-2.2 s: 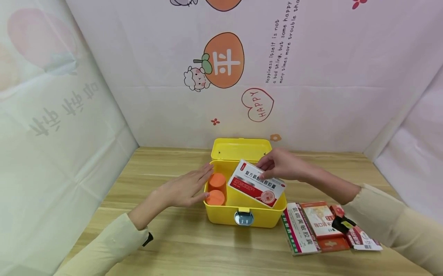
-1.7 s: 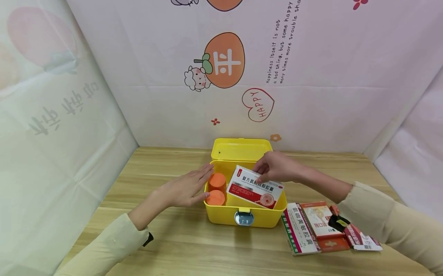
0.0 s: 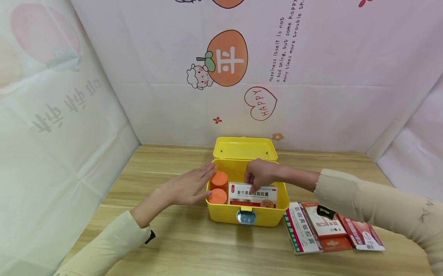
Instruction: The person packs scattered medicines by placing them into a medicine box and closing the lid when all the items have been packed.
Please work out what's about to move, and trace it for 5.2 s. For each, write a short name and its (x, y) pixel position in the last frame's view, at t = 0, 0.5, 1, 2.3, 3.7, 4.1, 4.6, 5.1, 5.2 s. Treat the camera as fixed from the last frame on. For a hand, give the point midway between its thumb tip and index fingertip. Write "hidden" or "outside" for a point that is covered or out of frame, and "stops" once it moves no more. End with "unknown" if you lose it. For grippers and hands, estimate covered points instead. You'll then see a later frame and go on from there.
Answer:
right hand: (253, 191) (252, 195) (253, 198) (256, 200) (254, 187) (261, 187) (268, 185) (274, 185) (274, 185)

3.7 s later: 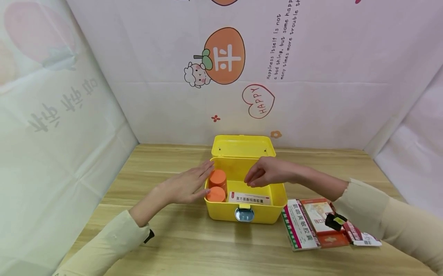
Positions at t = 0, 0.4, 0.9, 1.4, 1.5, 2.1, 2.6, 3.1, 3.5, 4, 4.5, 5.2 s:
right hand: (252, 184) (259, 184) (266, 183) (272, 182) (272, 183) (282, 185) (291, 186) (299, 190) (306, 194) (315, 197) (326, 200) (336, 206)

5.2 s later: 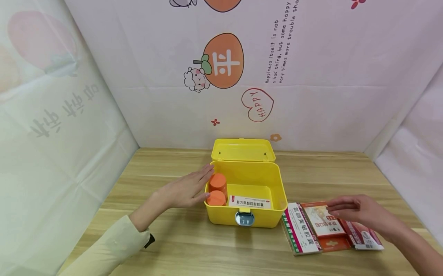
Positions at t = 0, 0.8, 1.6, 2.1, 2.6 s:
right hand: (336, 209) (350, 212) (358, 215) stops

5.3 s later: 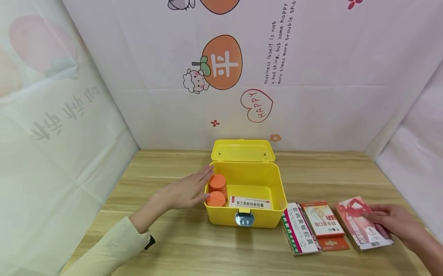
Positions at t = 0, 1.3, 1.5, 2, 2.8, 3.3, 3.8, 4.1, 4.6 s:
red medicine box with human figure: hidden (366, 220) (364, 219) (359, 219) (350, 219) (343, 218) (337, 217) (335, 216) (326, 215)

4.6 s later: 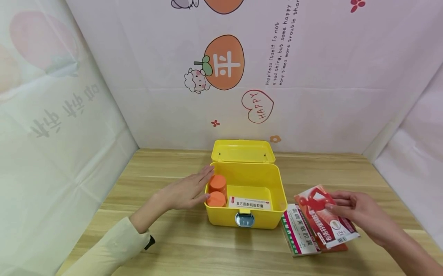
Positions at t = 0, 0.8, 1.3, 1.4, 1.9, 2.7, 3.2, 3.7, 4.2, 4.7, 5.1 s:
red medicine box with human figure: (326, 216) (317, 214) (313, 211) (311, 209) (305, 207) (294, 200) (288, 196) (284, 191) (277, 185) (271, 181) (266, 181)
right hand: (332, 201) (321, 197) (316, 195) (314, 194) (308, 191) (296, 185) (289, 182) (283, 177) (277, 170) (270, 170) (270, 170)

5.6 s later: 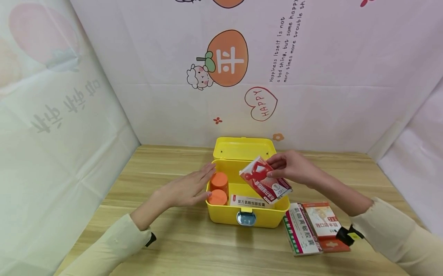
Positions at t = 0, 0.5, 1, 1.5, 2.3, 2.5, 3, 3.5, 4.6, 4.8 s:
red medicine box with human figure: (265, 181) (261, 182) (260, 186) (258, 188) (256, 195) (256, 197) (253, 200) stops
right hand: (270, 170) (264, 173) (260, 177) (257, 179) (252, 186) (253, 189) (250, 195) (251, 198) (258, 188) (259, 186)

